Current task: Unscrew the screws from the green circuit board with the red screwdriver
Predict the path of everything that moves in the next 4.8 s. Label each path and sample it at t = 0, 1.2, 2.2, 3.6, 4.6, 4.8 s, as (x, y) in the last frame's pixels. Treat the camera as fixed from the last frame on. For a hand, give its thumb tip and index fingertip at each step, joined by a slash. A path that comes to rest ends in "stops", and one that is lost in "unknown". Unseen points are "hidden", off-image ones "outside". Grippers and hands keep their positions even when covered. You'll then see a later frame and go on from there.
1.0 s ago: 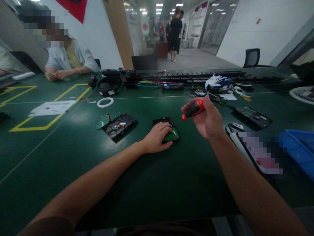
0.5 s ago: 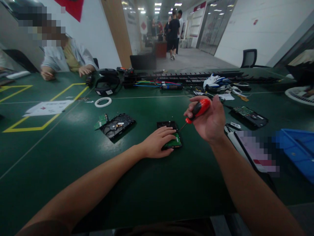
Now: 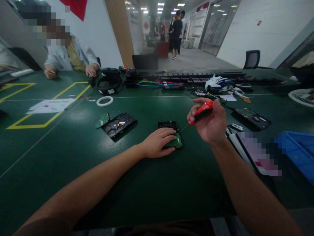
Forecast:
right hand: (219, 96)/(197, 102) (222, 96)/(198, 105) (222, 98)/(200, 107) (222, 97)/(201, 103) (212, 103)/(202, 107) (222, 98)/(201, 102)

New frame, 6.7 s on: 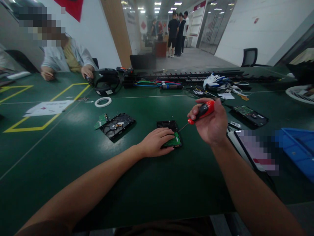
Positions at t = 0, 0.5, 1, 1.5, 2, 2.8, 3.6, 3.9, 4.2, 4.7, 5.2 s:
right hand: (221, 96)/(201, 103) (210, 102)/(197, 100) (214, 99)/(199, 103) (212, 101)/(197, 100) (231, 94)/(201, 108) (217, 99)/(204, 107) (212, 102)/(202, 105) (220, 98)/(200, 106) (217, 99)/(198, 101) stops

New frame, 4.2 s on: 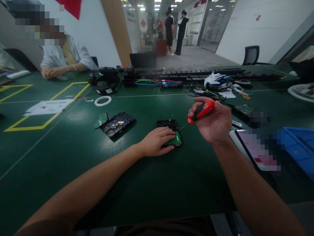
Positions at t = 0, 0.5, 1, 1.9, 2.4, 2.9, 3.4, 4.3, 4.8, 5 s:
right hand: (218, 98)/(199, 100) (219, 97)/(201, 104) (219, 99)/(205, 105) (226, 95)/(201, 102) (216, 99)/(201, 106) (226, 95)/(199, 103) (216, 101)/(200, 108) (215, 99)/(197, 100) (215, 99)/(201, 103) (221, 95)/(202, 102)

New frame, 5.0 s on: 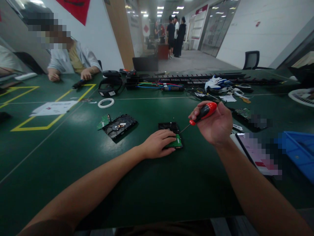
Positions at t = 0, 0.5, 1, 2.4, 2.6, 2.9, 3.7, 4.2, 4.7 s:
right hand: (221, 99)/(203, 106) (216, 100)/(200, 103) (217, 102)/(205, 106) (220, 102)/(201, 104) (215, 105)/(200, 103) (215, 105)/(202, 110) (213, 108)/(200, 110) (221, 104)/(198, 107) (212, 109)/(199, 112)

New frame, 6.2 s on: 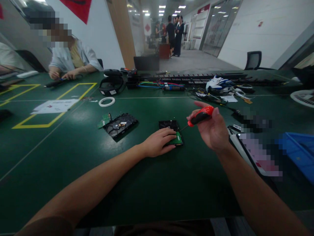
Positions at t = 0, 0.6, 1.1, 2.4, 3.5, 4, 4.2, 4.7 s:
right hand: (217, 105)/(196, 103) (215, 106)/(201, 109) (217, 106)/(197, 104) (213, 110)/(200, 113) (214, 108)/(201, 113) (220, 105)/(199, 105) (217, 106)/(199, 110) (221, 105)/(204, 108)

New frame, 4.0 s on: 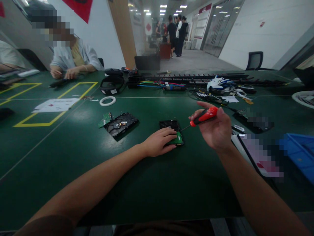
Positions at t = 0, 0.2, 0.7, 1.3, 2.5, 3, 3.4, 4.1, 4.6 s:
right hand: (221, 104)/(200, 105) (218, 106)/(200, 110) (222, 105)/(205, 108) (218, 108)/(199, 107) (210, 112)/(201, 112) (213, 109)/(204, 103) (226, 105)/(204, 106) (219, 109)/(203, 110) (230, 103)/(203, 109)

